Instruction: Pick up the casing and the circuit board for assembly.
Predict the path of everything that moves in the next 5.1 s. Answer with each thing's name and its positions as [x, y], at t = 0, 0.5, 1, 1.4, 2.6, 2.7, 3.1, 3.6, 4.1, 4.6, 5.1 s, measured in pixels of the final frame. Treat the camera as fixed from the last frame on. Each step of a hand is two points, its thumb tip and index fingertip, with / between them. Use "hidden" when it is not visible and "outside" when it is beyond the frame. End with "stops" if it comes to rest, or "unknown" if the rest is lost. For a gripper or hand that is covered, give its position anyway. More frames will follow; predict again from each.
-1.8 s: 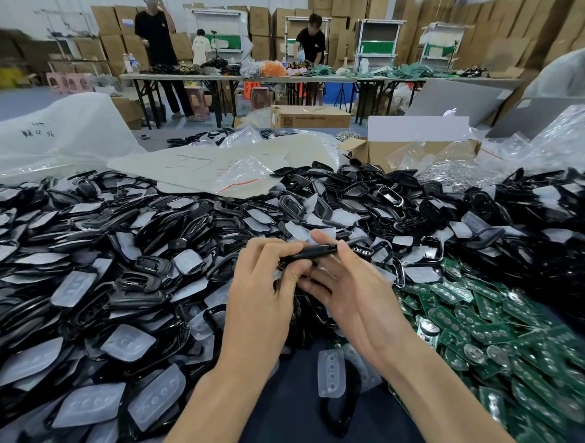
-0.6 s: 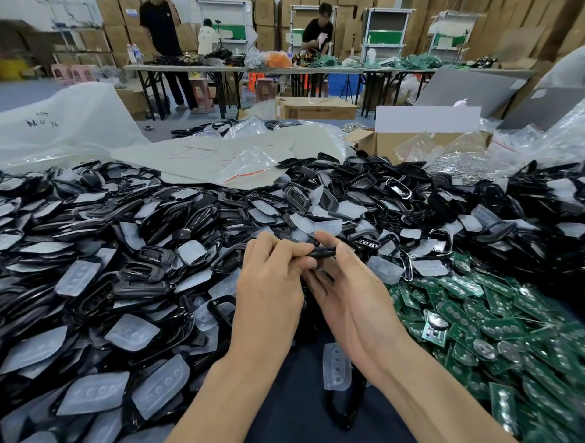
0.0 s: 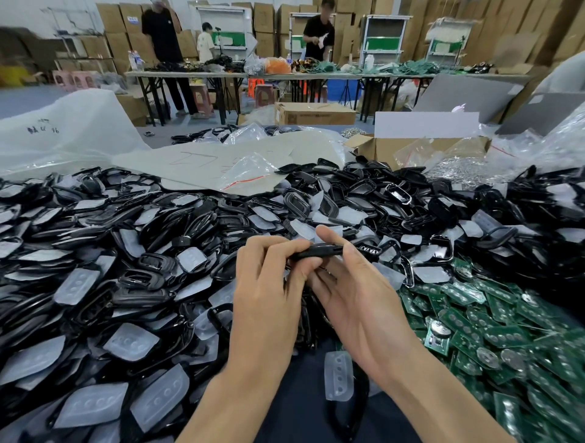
assembled black key fob: [316, 251] [316, 254] [321, 251] [324, 254] [318, 255] [317, 256] [318, 260] [308, 258] [313, 251] [322, 253] outside
left hand: [311, 256]/[306, 241] [292, 259]/[304, 252] [312, 248]/[317, 250] [325, 262]/[315, 256] [322, 259]/[328, 236] [317, 257]/[326, 235] [312, 261]/[329, 240] [295, 245]/[311, 236] [296, 247]/[319, 249] [304, 254]/[323, 253] outside
right hand: [342, 246]/[315, 231] [338, 250]/[311, 240] [346, 246]/[321, 222] [344, 246]/[316, 228] [330, 253]/[331, 255] [330, 252]/[331, 258] [329, 256]/[331, 265] [331, 252]/[327, 241] [328, 260]/[323, 249] [336, 260]/[334, 252] outside

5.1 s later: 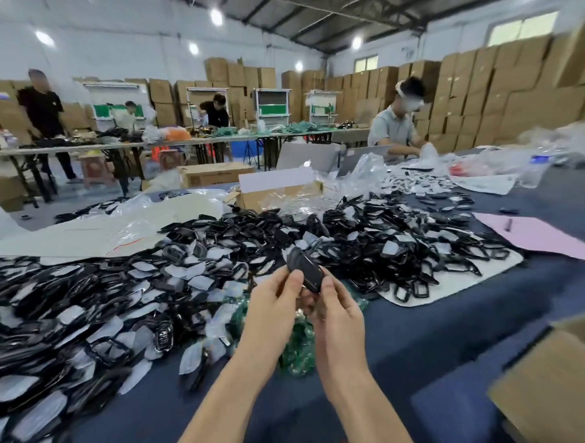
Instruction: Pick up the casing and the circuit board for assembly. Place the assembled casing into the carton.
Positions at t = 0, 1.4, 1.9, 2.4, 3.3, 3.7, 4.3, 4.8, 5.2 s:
left hand: [300, 273]/[316, 273] [248, 245]/[271, 253] [110, 281]/[139, 280] [164, 291]/[173, 287] [193, 305]/[193, 301] [159, 280]/[163, 283] [151, 277]/[159, 275] [174, 285]/[183, 284] [171, 285]/[182, 283]

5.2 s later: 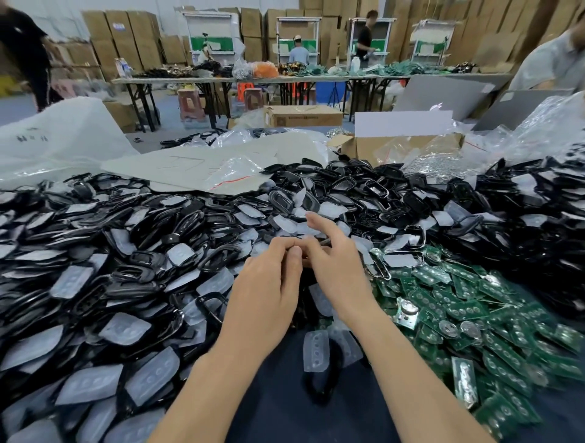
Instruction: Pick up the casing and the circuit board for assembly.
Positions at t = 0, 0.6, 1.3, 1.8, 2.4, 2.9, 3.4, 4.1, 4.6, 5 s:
black casing half with grey button pad: hidden hidden hidden [255, 299] [297, 392] [300, 411] stops
green circuit board: hidden hidden hidden hidden hidden hidden hidden hidden [376, 301] [336, 230]
left hand: [295, 251]/[306, 249] [166, 240]/[174, 240] [187, 245]/[168, 239] [243, 290]/[241, 291] [282, 383]/[284, 394] [284, 346]/[282, 360] [450, 392]/[423, 312] [406, 297]/[409, 289] [378, 277]/[389, 273] [335, 234]/[341, 228]
right hand: [306, 236]/[301, 209] [248, 247]/[226, 231] [256, 249]/[233, 231] [263, 296]/[252, 293] [319, 383]/[308, 388] [408, 312]/[388, 299] [429, 242]/[415, 227] [383, 210]/[386, 200] [374, 211]/[385, 205] [383, 216]/[390, 214]

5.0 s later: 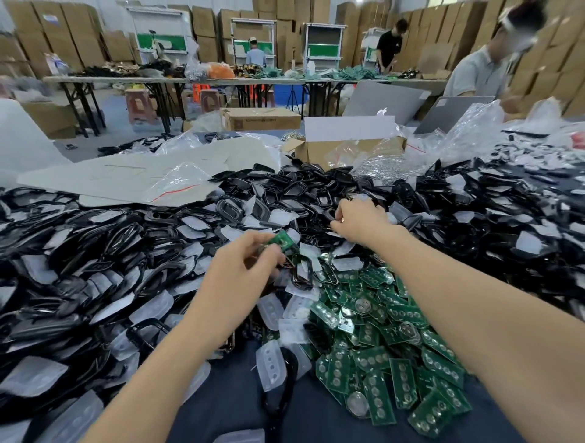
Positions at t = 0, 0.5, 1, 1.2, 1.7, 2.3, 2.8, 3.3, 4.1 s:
green circuit board: [279, 242] [253, 160] [248, 190] [230, 223] [235, 269] [244, 269] [247, 269] [245, 268] [251, 272]
black casing back half: hidden hidden [310, 190] [301, 228] [291, 256] [293, 254] [290, 261] [261, 263] [254, 263]
left hand: [278, 246]/[283, 239] [249, 163]/[252, 163] [250, 201]/[250, 189] [233, 231]/[232, 217] [229, 267]/[234, 253] [236, 272]/[238, 249] [240, 272]/[239, 259] [236, 272]/[234, 261] [243, 275]/[240, 267]
right hand: [333, 220]/[340, 217] [313, 198]/[331, 191] [309, 190]/[309, 172] [297, 227]/[296, 217] [275, 251]/[274, 240] [286, 250]/[278, 243] [280, 255]/[271, 265] [261, 279]/[248, 273] [254, 278]/[240, 256]

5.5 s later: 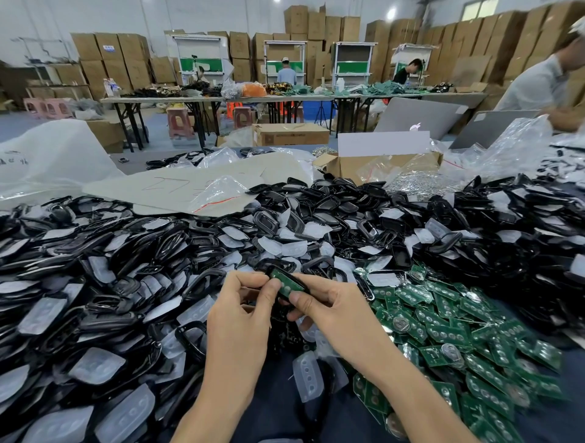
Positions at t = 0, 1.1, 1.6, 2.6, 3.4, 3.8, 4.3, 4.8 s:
black casing half with grey button pad: hidden outside outside [269, 266] [271, 260] [275, 263] [278, 266] [282, 272]
green circuit board: [288, 285] [301, 283] [349, 277] [313, 260] [314, 267] [309, 277] [300, 282] [302, 284]
black casing back half: [288, 280] [302, 282] [345, 278] [314, 260] [317, 265] [309, 276] [302, 281] [304, 282]
left hand: [274, 280]/[268, 277] [270, 299]/[271, 291] outside/[294, 436] [275, 264]/[268, 255] [273, 267]/[265, 245] [279, 270]/[272, 253] [278, 270]/[278, 259] [284, 275]/[284, 265]
right hand: [292, 296]/[282, 274] [297, 289]/[291, 282] [344, 281]/[341, 271] [306, 261]/[299, 256] [306, 259]/[297, 252] [300, 268]/[297, 270] [299, 280]/[291, 276] [301, 282]/[291, 278]

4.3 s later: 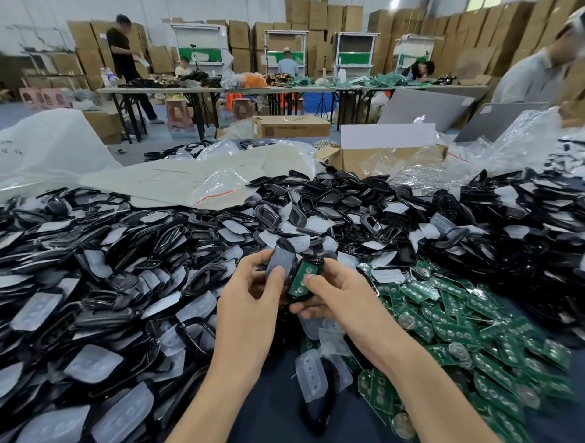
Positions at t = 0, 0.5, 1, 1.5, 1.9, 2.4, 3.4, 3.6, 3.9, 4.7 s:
black casing half with grey button pad: [281, 262] [285, 268] [291, 265] [310, 262] [313, 261] [313, 261] [306, 266] [305, 266] [303, 272] [302, 264]
black casing back half: [305, 277] [307, 279] [306, 274] [316, 262] [316, 262] [315, 262] [307, 264] [307, 264] [305, 270] [304, 262]
left hand: [281, 266]/[281, 254] [287, 271]/[288, 260] [289, 272]/[291, 247] [301, 282]/[312, 243] [301, 280]/[304, 252] [301, 277]/[302, 259] [293, 269]/[297, 258] [292, 267]/[297, 256] [298, 276]/[304, 263] [285, 263]/[291, 254]
right hand: [303, 276]/[294, 272] [304, 278]/[294, 274] [296, 269]/[289, 265] [304, 264]/[297, 255] [308, 261]/[304, 247] [309, 262]/[303, 248] [325, 254]/[308, 249] [325, 254]/[307, 249] [316, 254]/[308, 255] [322, 255]/[306, 244]

